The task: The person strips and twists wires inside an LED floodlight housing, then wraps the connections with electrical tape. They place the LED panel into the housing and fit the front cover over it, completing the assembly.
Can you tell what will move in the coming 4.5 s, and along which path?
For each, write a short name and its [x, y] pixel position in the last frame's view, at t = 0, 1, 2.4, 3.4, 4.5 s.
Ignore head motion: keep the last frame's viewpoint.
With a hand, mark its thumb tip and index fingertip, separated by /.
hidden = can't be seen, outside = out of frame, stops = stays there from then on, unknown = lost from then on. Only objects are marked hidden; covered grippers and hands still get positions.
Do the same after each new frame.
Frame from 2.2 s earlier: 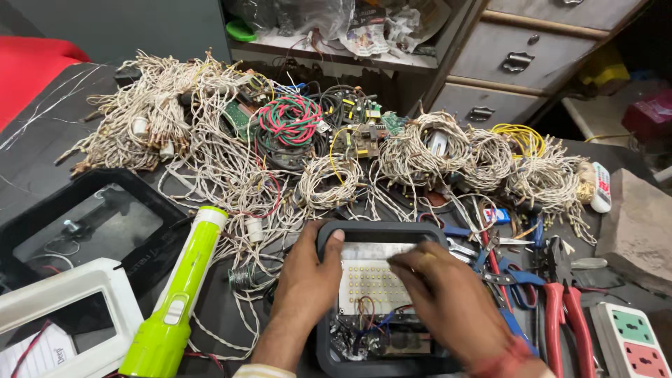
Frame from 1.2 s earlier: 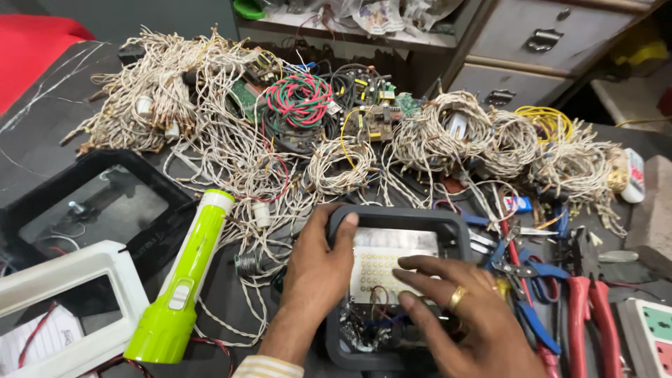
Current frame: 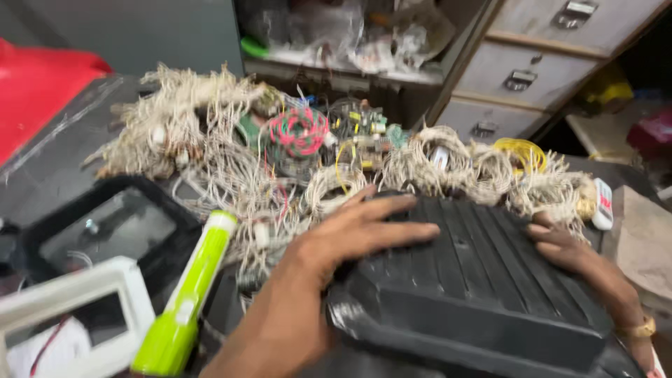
dark grey LED floodlight housing: [472, 286] [391, 270] [398, 272] [391, 290] [386, 296]
left hand: [391, 318]/[425, 230] [349, 210]/[340, 240] [326, 210]/[336, 237] [349, 231]/[341, 247] [345, 254]/[319, 262]
right hand: [552, 270]/[531, 241] [436, 270]/[451, 253] [491, 284]/[491, 284] [377, 360]/[351, 340] [380, 320]/[374, 294]

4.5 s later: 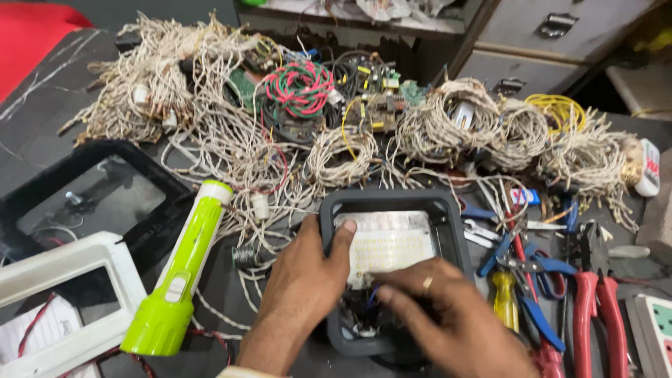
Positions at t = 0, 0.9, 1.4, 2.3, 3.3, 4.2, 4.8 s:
dark grey LED floodlight housing: [395, 271] [326, 198] [325, 190] [330, 206] [377, 250] [399, 276] [391, 275]
left hand: [349, 224]/[320, 233] [246, 177]/[257, 185] [236, 175]/[251, 181] [260, 177]/[264, 190] [321, 204]/[308, 214] [377, 304]/[316, 211] [381, 333]/[379, 302]
right hand: [388, 298]/[382, 270] [371, 298]/[374, 274] [378, 300]/[380, 281] [388, 308]/[380, 307] [417, 287]/[422, 268] [430, 307]/[471, 254] [424, 303]/[458, 248]

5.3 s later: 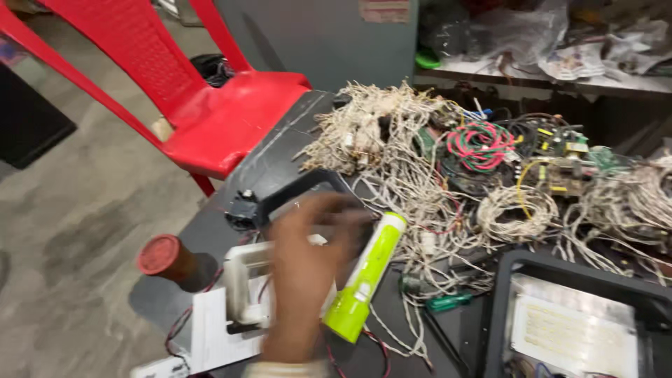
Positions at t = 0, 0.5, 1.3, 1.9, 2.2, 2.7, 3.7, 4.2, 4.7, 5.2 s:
dark grey LED floodlight housing: [580, 341] [580, 341] [580, 341] [580, 341] [580, 341] [519, 324] [530, 321] [532, 314] [547, 315] [547, 315]
white plastic reflector frame: [268, 286] [343, 264] [471, 227] [470, 231] [514, 260] [532, 310] [561, 297] stops
right hand: [518, 315]/[544, 292] [572, 300]/[568, 291] outside/[563, 353] [578, 367]/[584, 350] [634, 319]/[622, 307] [600, 340]/[618, 302] [638, 326]/outside [639, 328]/[669, 289] [637, 328]/[666, 288] [637, 328]/[662, 289]

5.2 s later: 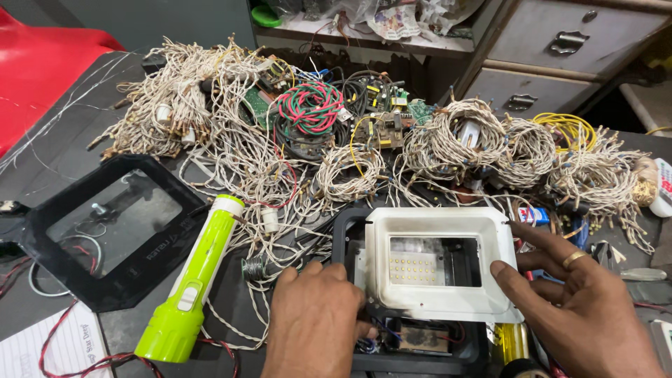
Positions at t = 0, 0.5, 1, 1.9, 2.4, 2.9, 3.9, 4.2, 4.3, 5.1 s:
dark grey LED floodlight housing: [407, 291] [407, 291] [407, 291] [407, 291] [407, 291] [407, 291] [418, 307] stops
white plastic reflector frame: [440, 264] [447, 259] [452, 258] [455, 259] [462, 259] [460, 252] [434, 275] [428, 282] [436, 281] [430, 288]
left hand: [373, 341]/[354, 313] [366, 351]/[362, 318] [383, 350]/[373, 323] [393, 357]/[387, 347] [408, 352]/[401, 342] [412, 345]/[400, 340] [353, 265]/[331, 248] [353, 268]/[331, 254] stops
right hand: [501, 277]/[517, 237] [514, 271]/[529, 234] [517, 268]/[532, 236] [519, 269]/[534, 235] [517, 270]/[526, 243] [503, 271]/[510, 251] [494, 277]/[508, 250] [487, 284]/[504, 253] [488, 287]/[505, 258] [483, 298]/[502, 265]

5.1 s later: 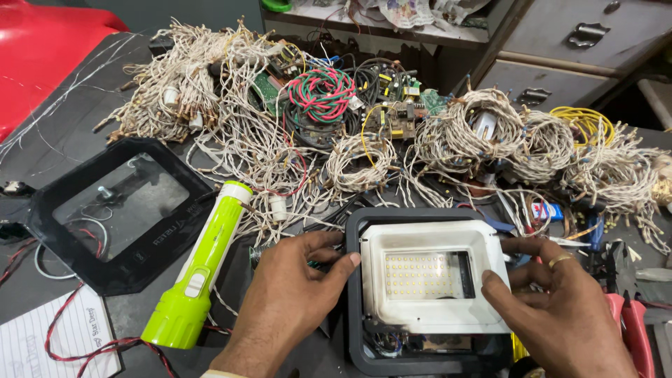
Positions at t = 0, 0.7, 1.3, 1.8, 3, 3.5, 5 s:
dark grey LED floodlight housing: [426, 290] [425, 292] [407, 286] [424, 287] [423, 284] [412, 286] [371, 293]
white plastic reflector frame: [434, 277] [432, 280] [415, 273] [426, 277] [423, 275] [408, 278] [368, 288]
left hand: [358, 258]/[334, 237] [356, 256]/[335, 238] [364, 246]/[341, 205] [435, 263]/[430, 214] [411, 242]/[407, 214] [425, 252]/[413, 211] [420, 246]/[380, 225]
right hand: [488, 288]/[508, 256] [485, 286]/[507, 255] [474, 284]/[486, 256] [481, 286]/[485, 263] [488, 264]/[482, 256] [447, 274]/[468, 250] [422, 292]/[427, 264]

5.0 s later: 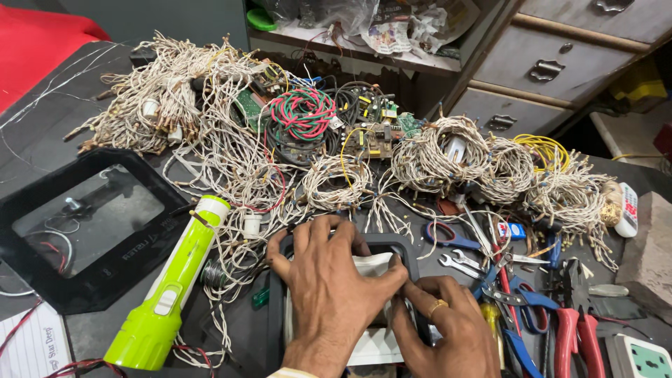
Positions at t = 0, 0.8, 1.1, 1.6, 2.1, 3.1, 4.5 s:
dark grey LED floodlight housing: [349, 313] [344, 325] [345, 325] [340, 325] stops
white plastic reflector frame: [346, 309] [344, 318] [345, 319] [342, 321] stops
left hand: [397, 267]/[359, 245] [392, 276]/[356, 256] [390, 274]/[355, 256] [384, 280]/[352, 269] [389, 285]/[358, 261] [390, 279]/[357, 249] [390, 278]/[353, 258]
right hand: [398, 312]/[404, 284] [385, 325]/[398, 302] [389, 326]/[396, 301] [381, 331]/[391, 302] [378, 331]/[391, 310] [375, 332]/[394, 299] [379, 330]/[394, 300]

